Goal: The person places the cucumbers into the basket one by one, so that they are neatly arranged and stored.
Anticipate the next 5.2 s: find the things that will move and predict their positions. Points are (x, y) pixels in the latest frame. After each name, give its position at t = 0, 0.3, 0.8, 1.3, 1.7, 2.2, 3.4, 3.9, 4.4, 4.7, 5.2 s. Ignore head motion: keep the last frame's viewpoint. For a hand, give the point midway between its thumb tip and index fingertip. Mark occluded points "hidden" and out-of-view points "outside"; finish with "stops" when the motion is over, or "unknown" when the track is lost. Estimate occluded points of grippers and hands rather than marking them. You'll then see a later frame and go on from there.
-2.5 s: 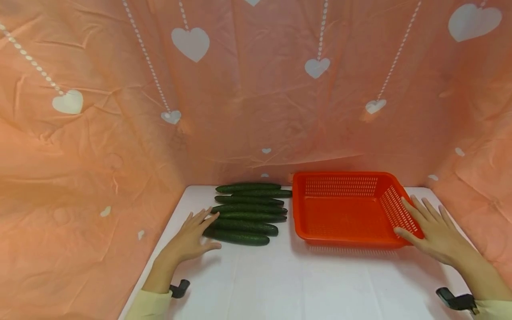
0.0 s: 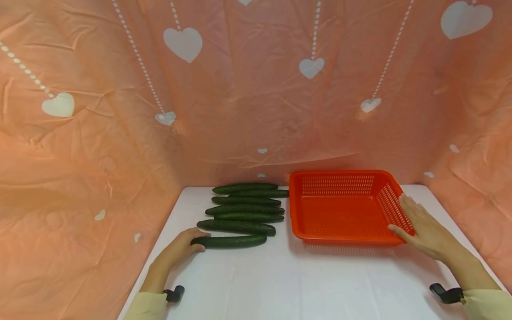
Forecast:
dark green cucumber: (229, 242) (227, 241) (228, 236) (237, 219) (248, 210) (279, 211) (336, 215) (351, 220) (359, 227) (357, 229) (343, 229)
left hand: (205, 243) (204, 242) (204, 236) (210, 222) (224, 215) (254, 212) (310, 210) (326, 214) (334, 221) (334, 224) (315, 212)

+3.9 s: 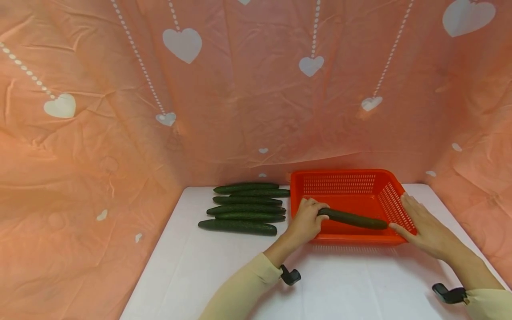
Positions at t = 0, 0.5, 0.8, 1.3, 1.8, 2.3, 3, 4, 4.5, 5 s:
dark green cucumber: (353, 220) (360, 227) (359, 229) (345, 228) stops
left hand: (327, 214) (335, 220) (335, 224) (316, 212) (282, 205) (254, 208) (225, 219) (212, 226) stops

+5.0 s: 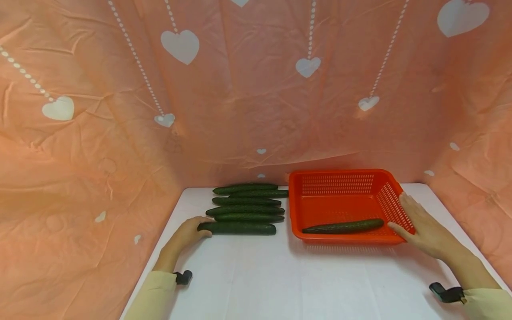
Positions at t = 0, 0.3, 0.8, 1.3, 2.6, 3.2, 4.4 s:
dark green cucumber: (237, 228) (236, 229) (234, 229) (235, 219) (298, 197) (325, 194) (347, 206)
left hand: (210, 229) (209, 230) (205, 231) (205, 223) (266, 200) (292, 194) (318, 201)

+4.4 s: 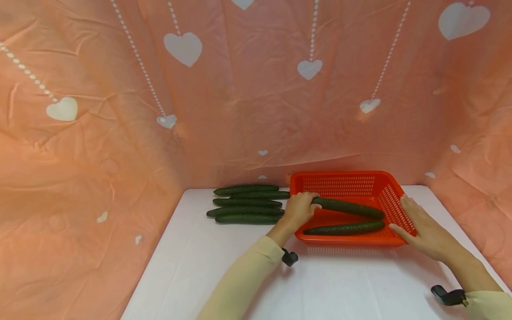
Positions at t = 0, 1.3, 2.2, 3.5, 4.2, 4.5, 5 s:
left hand: (319, 202) (309, 195) (258, 201) (227, 216) (226, 227) stops

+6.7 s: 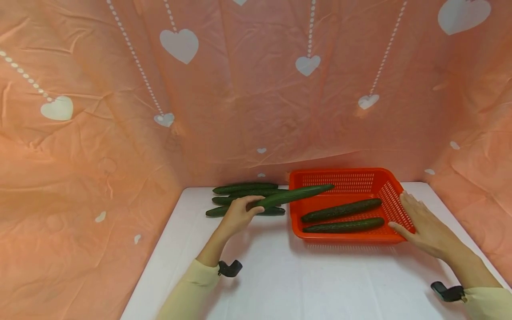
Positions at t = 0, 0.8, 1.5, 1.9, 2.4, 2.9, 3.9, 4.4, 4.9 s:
dark green cucumber: (291, 196) (331, 195) (346, 204) (350, 208) (347, 215) stops
left hand: (263, 204) (301, 199) (318, 203) (323, 207) (326, 210) (312, 198) (258, 196) (240, 204) (225, 207)

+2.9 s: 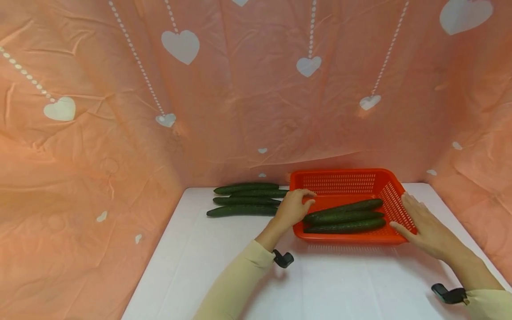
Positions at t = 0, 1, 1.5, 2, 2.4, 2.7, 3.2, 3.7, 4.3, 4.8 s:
dark green cucumber: (246, 210) (246, 210) (246, 210) (246, 210) (246, 210) (248, 208) (249, 209) (248, 209) (247, 204) (249, 191)
left hand: (313, 199) (259, 196) (241, 204) (226, 207) (222, 210) (221, 211) (218, 212) (217, 215) (215, 210) (217, 200)

